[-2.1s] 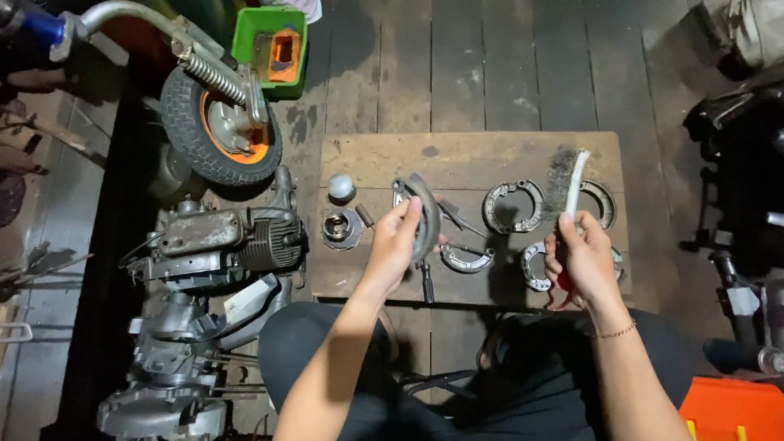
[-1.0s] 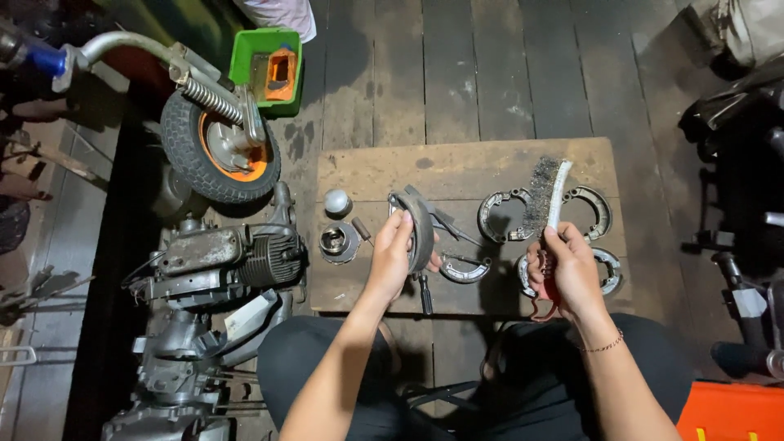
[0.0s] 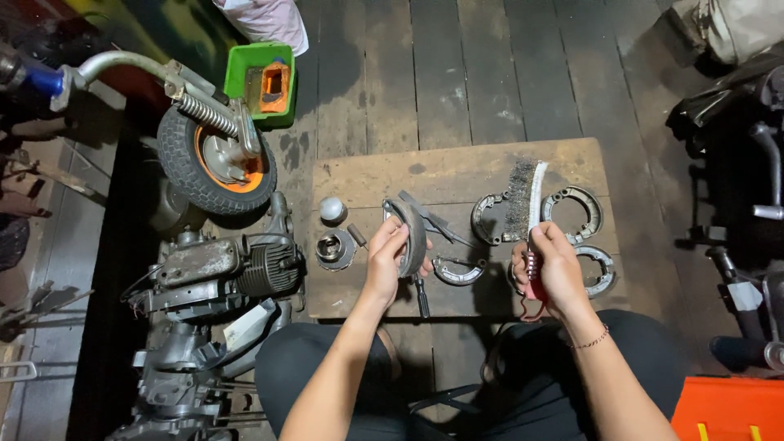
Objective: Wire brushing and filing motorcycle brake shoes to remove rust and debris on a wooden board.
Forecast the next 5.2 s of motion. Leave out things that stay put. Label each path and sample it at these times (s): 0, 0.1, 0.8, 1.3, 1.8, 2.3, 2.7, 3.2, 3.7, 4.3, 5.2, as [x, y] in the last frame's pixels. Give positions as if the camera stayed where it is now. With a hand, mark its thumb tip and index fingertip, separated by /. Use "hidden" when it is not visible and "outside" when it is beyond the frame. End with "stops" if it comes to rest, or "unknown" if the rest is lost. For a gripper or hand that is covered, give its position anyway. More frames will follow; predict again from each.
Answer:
curved gray brake shoe: [414, 236] [414, 236] [416, 237] [420, 243] [423, 254] [422, 272] [438, 277] [438, 268] [423, 285] [428, 255] [429, 261]
wire brush with red handle: [534, 225] [533, 225] [530, 227] [516, 229] [537, 240] [526, 265] [509, 260] [499, 249] [535, 232] [532, 216] [477, 248]
left hand: [404, 224]/[416, 227] [407, 226]/[417, 227] [406, 225]/[417, 228] [407, 225]/[426, 236] [415, 244]/[437, 243] [423, 266]/[419, 279] [437, 271]/[438, 289] [423, 260]/[425, 284] [410, 278]/[402, 297] [435, 260]/[436, 270] [434, 266]/[430, 265]
right hand: [538, 229]/[528, 237] [536, 228]/[527, 237] [529, 232]/[522, 235] [522, 238]/[524, 229] [571, 226]/[576, 266] [558, 245]/[554, 259] [534, 237]/[533, 251] [534, 241]/[530, 248] [566, 226]/[556, 248] [554, 223]/[548, 244] [506, 238]/[511, 253]

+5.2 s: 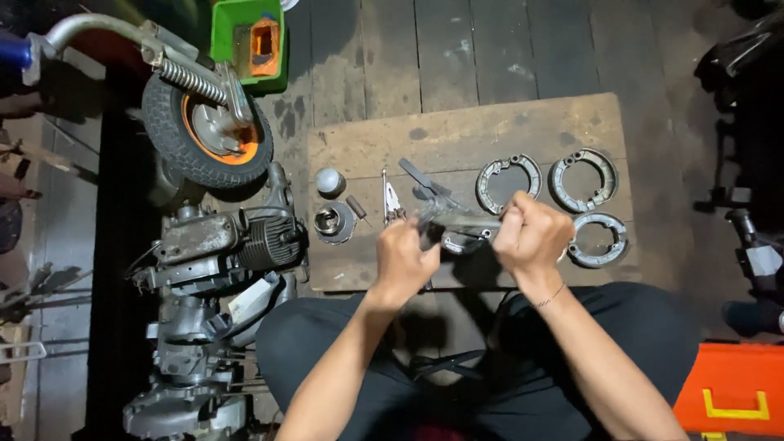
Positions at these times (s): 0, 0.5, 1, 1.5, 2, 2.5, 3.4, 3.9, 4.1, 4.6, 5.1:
curved gray brake shoe: [428, 235] [412, 227] [418, 231] [394, 235] [405, 244] [415, 239] [407, 241] [421, 255] [419, 245] [409, 235] [417, 232]
wire brush with red handle: [478, 222] [506, 216] [478, 223] [516, 204] [532, 201] [495, 228] [486, 229] [478, 248] [483, 239] [510, 211] [486, 207]
left hand: [434, 241]/[429, 240] [416, 228]/[411, 222] [416, 232]/[416, 233] [399, 223]/[392, 242] [418, 234]/[410, 259] [420, 244]/[408, 254] [421, 236]/[413, 237] [446, 249]/[427, 249] [435, 243]/[422, 249] [424, 233]/[407, 239] [428, 234]/[415, 225]
right hand: [510, 212]/[515, 227] [540, 206]/[538, 222] [522, 209]/[517, 229] [559, 200]/[553, 215] [566, 202]/[549, 214] [543, 219]/[531, 234] [531, 214]/[530, 232] [522, 224]/[511, 246] [532, 222]/[529, 242] [560, 200]/[553, 222] [539, 202]/[540, 214]

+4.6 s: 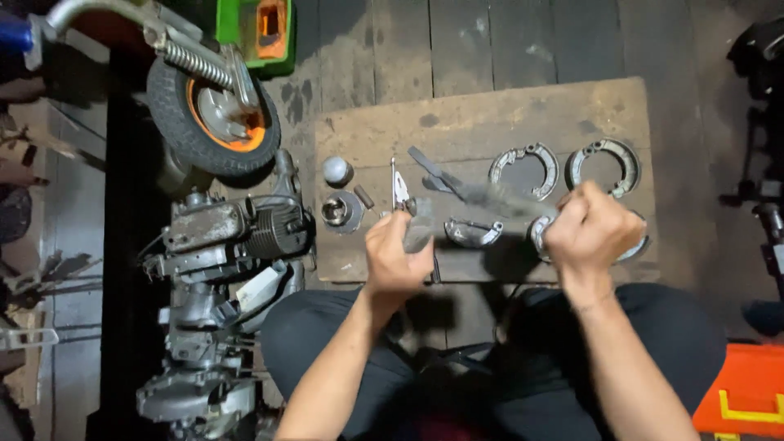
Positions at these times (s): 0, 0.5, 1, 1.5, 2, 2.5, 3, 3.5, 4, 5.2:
curved gray brake shoe: [418, 232] [426, 227] [434, 239] [436, 230] [437, 227] [431, 215] [418, 208] [418, 205] [426, 220] [421, 220]
wire brush with red handle: [527, 207] [500, 201] [492, 228] [520, 208] [480, 209] [471, 198] [475, 190] [491, 188] [478, 212] [541, 152]
left hand: [434, 229]/[416, 235] [438, 230]/[425, 220] [448, 240]/[437, 230] [440, 232]/[432, 235] [439, 224]/[433, 234] [433, 215]/[431, 216] [426, 210]/[424, 207] [427, 212]/[422, 205] [446, 217]/[434, 224] [429, 211]/[424, 230]
right hand: [581, 197]/[572, 220] [557, 197]/[559, 210] [536, 209]/[531, 228] [572, 203]/[563, 220] [518, 204]/[517, 216] [505, 183]/[505, 213] [487, 192]/[512, 204] [505, 200]/[525, 200] [479, 225]/[513, 213] [566, 157]/[568, 193]

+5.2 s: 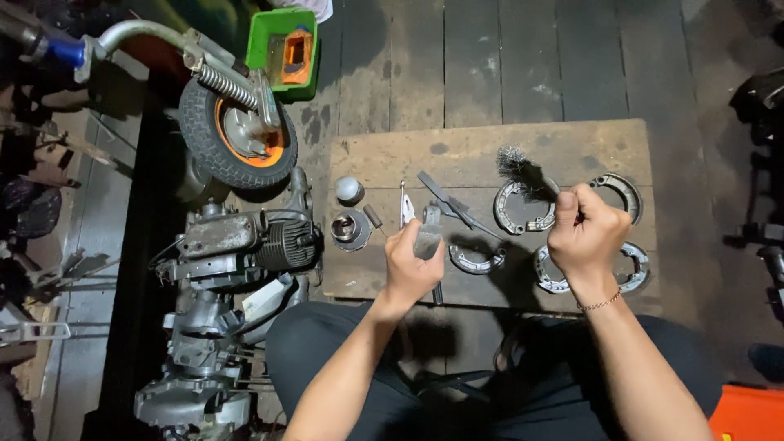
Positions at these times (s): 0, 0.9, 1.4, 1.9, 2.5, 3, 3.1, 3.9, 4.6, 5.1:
curved gray brake shoe: [426, 239] [430, 234] [433, 233] [434, 234] [435, 233] [437, 245] [437, 242] [400, 228] [433, 242] [419, 229]
wire brush with red handle: [543, 183] [540, 185] [541, 183] [538, 182] [527, 184] [480, 237] [483, 234] [495, 206] [483, 234] [510, 196]
left hand: [435, 232]/[429, 249] [435, 230]/[431, 242] [438, 231]/[434, 242] [441, 234]/[434, 243] [439, 232]/[434, 243] [441, 248]/[435, 257] [447, 249]/[436, 258] [413, 223]/[416, 231] [440, 240]/[441, 248] [429, 230]/[431, 229]
right hand: [566, 188]/[568, 222] [561, 186]/[558, 221] [564, 187]/[555, 218] [558, 186]/[553, 221] [551, 191]/[551, 224] [486, 242]/[509, 243] [485, 242]/[511, 242] [500, 213]/[541, 230] [482, 241]/[512, 240] [519, 205]/[550, 220]

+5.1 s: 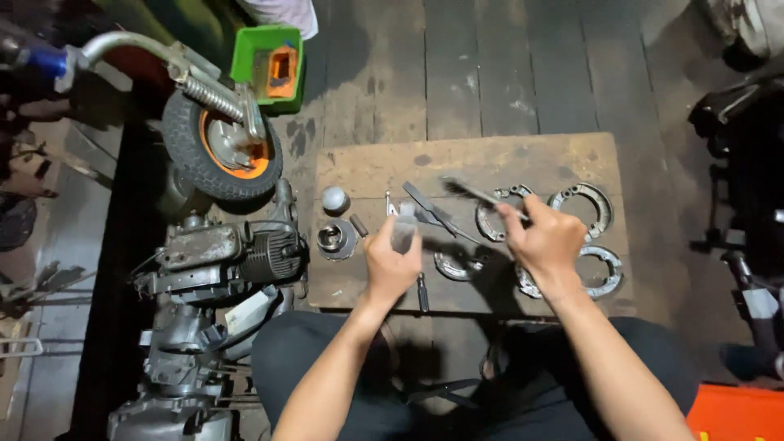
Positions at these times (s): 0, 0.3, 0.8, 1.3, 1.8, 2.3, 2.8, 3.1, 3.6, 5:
curved gray brake shoe: [403, 233] [412, 237] [413, 229] [419, 230] [424, 232] [423, 235] [404, 235] [398, 239] stops
wire brush with red handle: [489, 200] [464, 224] [485, 189] [478, 227] [485, 215] [464, 225] [474, 210] [464, 230] [477, 211] [516, 178]
left hand: [412, 233]/[415, 232] [424, 240]/[422, 240] [418, 233]/[417, 236] [426, 233]/[422, 234] [426, 233]/[422, 239] [422, 232]/[423, 237] [414, 235]/[413, 238] [407, 235]/[405, 234] [403, 228]/[398, 237] [405, 234]/[398, 248]
right hand: [497, 207]/[526, 221] [472, 231]/[503, 232] [500, 195]/[522, 219] [479, 235]/[505, 238] [510, 215]/[511, 232] [471, 224]/[494, 236] [472, 216]/[508, 221] [469, 241]/[502, 238] [485, 224]/[510, 226] [538, 186]/[548, 228]

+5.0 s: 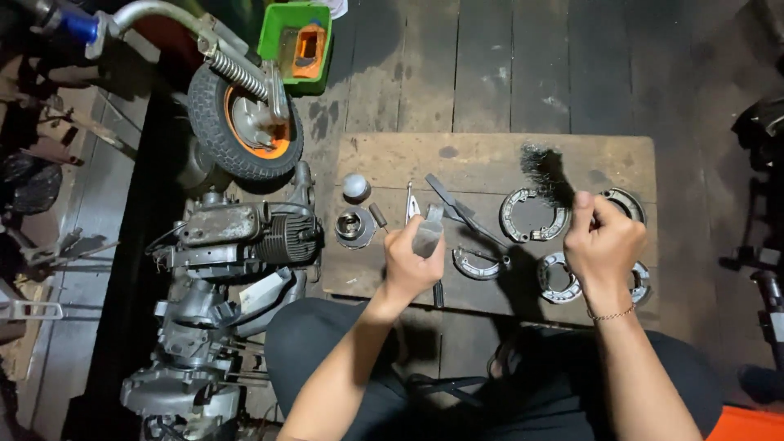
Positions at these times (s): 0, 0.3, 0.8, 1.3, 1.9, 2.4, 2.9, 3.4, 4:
curved gray brake shoe: [428, 235] [449, 241] [438, 229] [431, 230] [436, 236] [438, 233] [445, 232] [445, 238] [445, 232]
wire brush with red handle: [559, 184] [496, 244] [497, 230] [524, 203] [502, 222] [505, 212] [507, 236] [495, 239] [506, 229]
left hand: [437, 233]/[429, 246] [459, 241]/[448, 244] [435, 228]/[436, 237] [434, 225]/[429, 237] [443, 232]/[435, 243] [441, 230]/[437, 240] [451, 229]/[439, 242] [447, 234]/[444, 241] [446, 224]/[444, 238]
right hand: [583, 194]/[588, 238] [507, 252]/[526, 260] [505, 237]/[534, 241] [536, 212]/[561, 229] [517, 222]/[539, 234] [511, 222]/[539, 228] [516, 253]/[537, 245] [499, 252]/[524, 247] [518, 244]/[537, 244]

